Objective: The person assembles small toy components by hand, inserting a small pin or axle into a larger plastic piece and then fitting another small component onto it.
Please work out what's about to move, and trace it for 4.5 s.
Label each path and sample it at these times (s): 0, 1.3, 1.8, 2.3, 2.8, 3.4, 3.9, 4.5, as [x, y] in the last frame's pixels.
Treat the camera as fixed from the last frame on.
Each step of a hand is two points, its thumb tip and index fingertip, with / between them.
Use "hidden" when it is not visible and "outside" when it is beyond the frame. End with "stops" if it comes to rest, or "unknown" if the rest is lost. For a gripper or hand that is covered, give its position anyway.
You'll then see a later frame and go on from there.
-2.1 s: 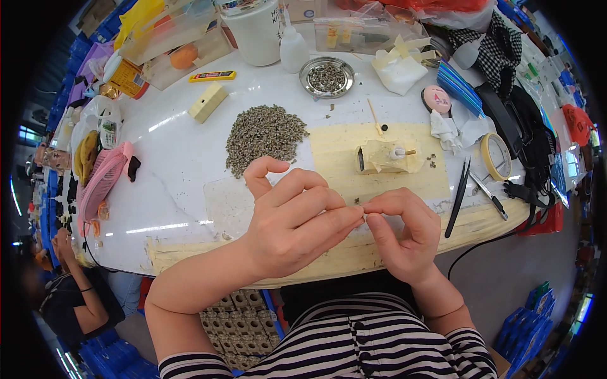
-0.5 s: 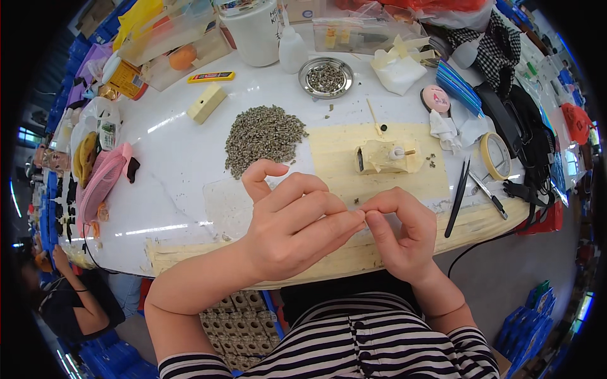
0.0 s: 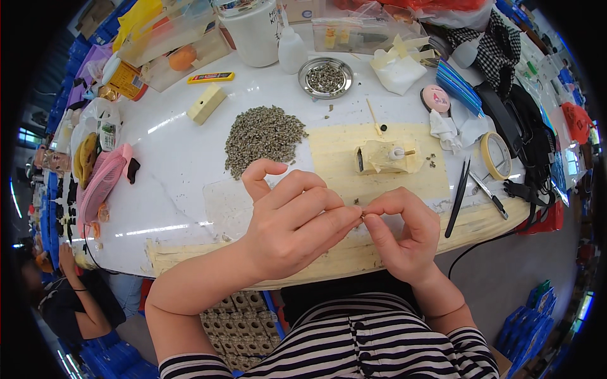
right hand: [364, 216]/[369, 213] [364, 222]/[365, 208] [362, 223]/[366, 217] [364, 220]/[361, 217] [366, 225]/[365, 211] [366, 226]/[363, 207] [359, 236]/[362, 223] [361, 227]/[362, 208]

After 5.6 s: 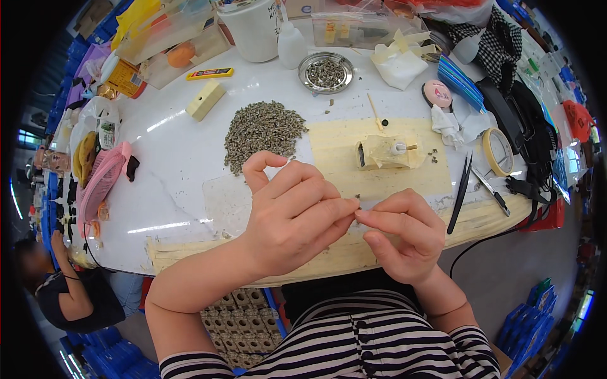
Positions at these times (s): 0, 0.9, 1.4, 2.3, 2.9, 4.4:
right hand: [358, 233]/[361, 211] [361, 224]/[364, 207] [362, 222]/[366, 208] [364, 220]/[364, 205] [368, 222]/[368, 210] [366, 226]/[364, 212]

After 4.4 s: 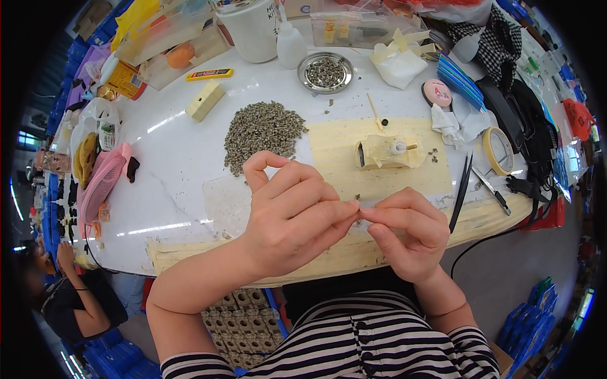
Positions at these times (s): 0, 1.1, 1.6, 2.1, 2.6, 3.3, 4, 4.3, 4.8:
tiny grey-brown toy component: [359, 210] [366, 217] [364, 213] [366, 214] [367, 217] [368, 216] [370, 220] [364, 210] [366, 215]

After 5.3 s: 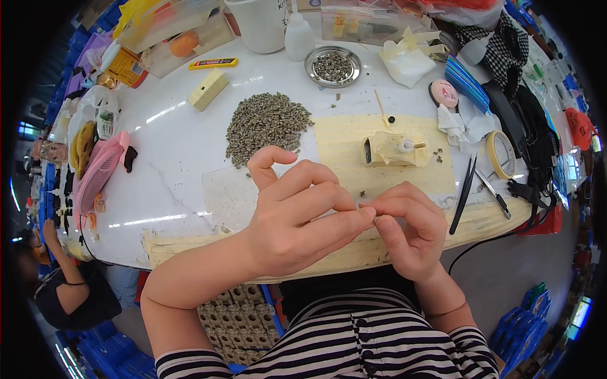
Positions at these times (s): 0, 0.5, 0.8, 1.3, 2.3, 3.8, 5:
tiny grey-brown toy component: [375, 218] [370, 210] [371, 211] [373, 214] [366, 203] [364, 203] [367, 212]
left hand: [352, 224]/[363, 214] [349, 219]/[360, 208] [349, 220]/[361, 208] [351, 221]/[361, 211] [348, 211]/[357, 201] [344, 206]/[354, 202] [346, 214]/[358, 209]

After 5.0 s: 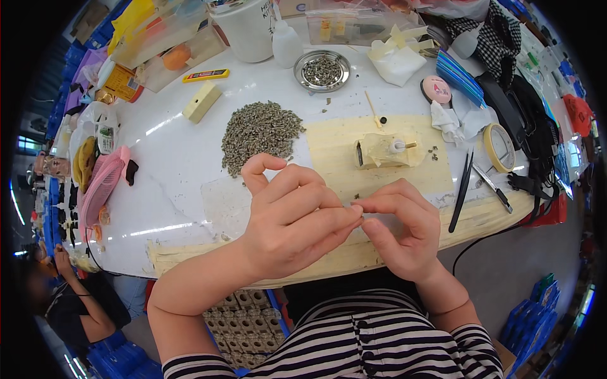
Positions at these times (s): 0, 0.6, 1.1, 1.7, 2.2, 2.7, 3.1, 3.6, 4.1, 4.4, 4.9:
tiny grey-brown toy component: [362, 215] [363, 215] [362, 211] [358, 212] [363, 214] [361, 212] [363, 214] [364, 213] [358, 202] hidden hidden
left hand: [342, 218]/[352, 212] [343, 222]/[352, 212] [345, 219]/[352, 210] [341, 216]/[349, 208] [343, 220]/[353, 212] [344, 219]/[352, 210] [345, 218]/[353, 209] [346, 219]/[353, 212] [344, 205]/[344, 205] [336, 180]/[330, 184] [338, 176]/[325, 179]
right hand: [357, 223]/[360, 202] [362, 220]/[362, 205] [366, 222]/[366, 206] [366, 230]/[365, 213] [365, 221]/[364, 204] [365, 221]/[363, 203] [365, 222]/[363, 203] [368, 220]/[366, 203] [374, 204]/[373, 198] [370, 187]/[375, 193] [370, 184]/[376, 191]

